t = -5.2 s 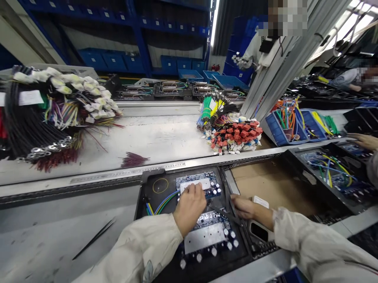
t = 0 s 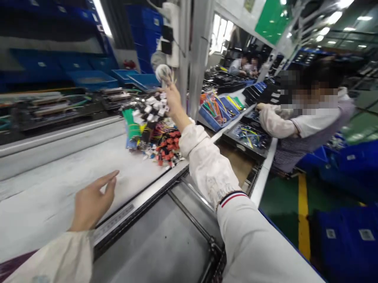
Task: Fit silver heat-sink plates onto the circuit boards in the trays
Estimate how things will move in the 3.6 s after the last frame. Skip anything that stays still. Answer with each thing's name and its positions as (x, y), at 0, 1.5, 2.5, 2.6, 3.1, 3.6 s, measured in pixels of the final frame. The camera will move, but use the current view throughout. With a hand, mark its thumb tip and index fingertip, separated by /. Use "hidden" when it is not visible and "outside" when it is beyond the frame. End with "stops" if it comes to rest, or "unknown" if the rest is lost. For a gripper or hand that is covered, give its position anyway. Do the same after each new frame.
black tray with circuit boards: (248, 138) (248, 137) (238, 166) (236, 170) (212, 207) outside
wire bundle with white connectors: (158, 102) (212, 146) (83, 170) (94, 171) (103, 183) (104, 184)
left hand: (115, 178)/(117, 171) (240, 139)/(230, 150) (78, 147)/(87, 152) (89, 151)/(90, 154) (93, 174)/(69, 169) outside
right hand: (158, 81)/(151, 81) (260, 151)/(260, 148) unknown

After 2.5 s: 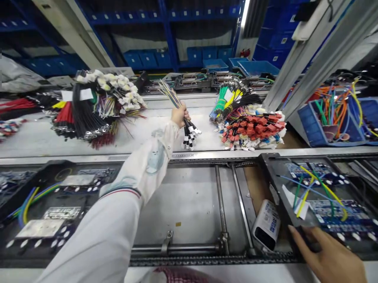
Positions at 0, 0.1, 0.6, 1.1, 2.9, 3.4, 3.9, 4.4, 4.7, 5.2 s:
black tray with circuit boards: (59, 208) (59, 208) (59, 208) (59, 208) (45, 211) (37, 215) (11, 209) (5, 195) (1, 186) (1, 186)
black tray with circuit boards: (318, 204) (308, 205) (244, 206) (181, 209) (167, 203) (185, 208) stops
wire bundle with white connectors: (183, 118) (186, 122) (186, 131) stops
left hand: (188, 101)/(190, 106) (191, 107)/(190, 109) (186, 120)/(180, 112) (141, 220)/(144, 220) (88, 230)/(80, 224) (80, 231)/(71, 225) (33, 228)/(20, 223) unknown

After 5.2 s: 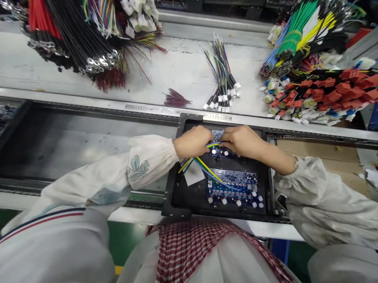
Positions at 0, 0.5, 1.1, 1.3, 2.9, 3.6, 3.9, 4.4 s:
silver heat-sink plate: hidden hidden hidden hidden hidden hidden outside (318, 168)

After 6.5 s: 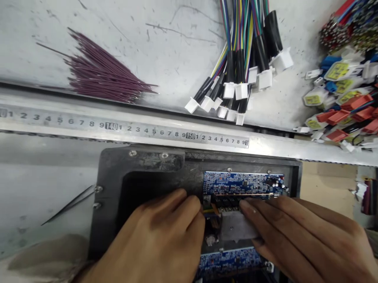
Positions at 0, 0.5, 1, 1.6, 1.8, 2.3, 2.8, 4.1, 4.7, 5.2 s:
silver heat-sink plate: (242, 225) (249, 220) (265, 216) (263, 217) (260, 213) (259, 211) (259, 216) (259, 214) (264, 218) (265, 222)
right hand: (274, 242)/(242, 218) (269, 239)/(255, 201) (295, 232)/(288, 209) (285, 231)/(279, 206) (281, 231)/(275, 205) (274, 227)/(265, 201) (276, 227)/(269, 208) (272, 223)/(262, 195) (288, 231)/(272, 200) (281, 234)/(272, 208)

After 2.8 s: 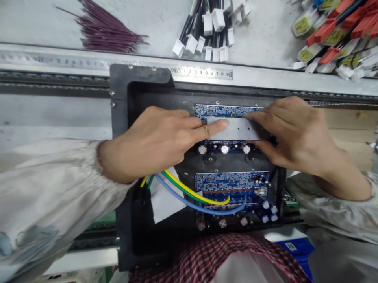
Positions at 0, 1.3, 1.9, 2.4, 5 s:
silver heat-sink plate: (235, 129) (236, 130) (238, 129) (239, 130) (245, 133)
left hand: (187, 129)/(221, 123) (190, 133)/(221, 123) (190, 135)/(226, 123) (190, 136)/(229, 121) (224, 144)/(225, 136)
right hand: (253, 140)/(243, 121) (249, 137)/(242, 120) (262, 138)/(250, 119) (255, 141)/(250, 126) unknown

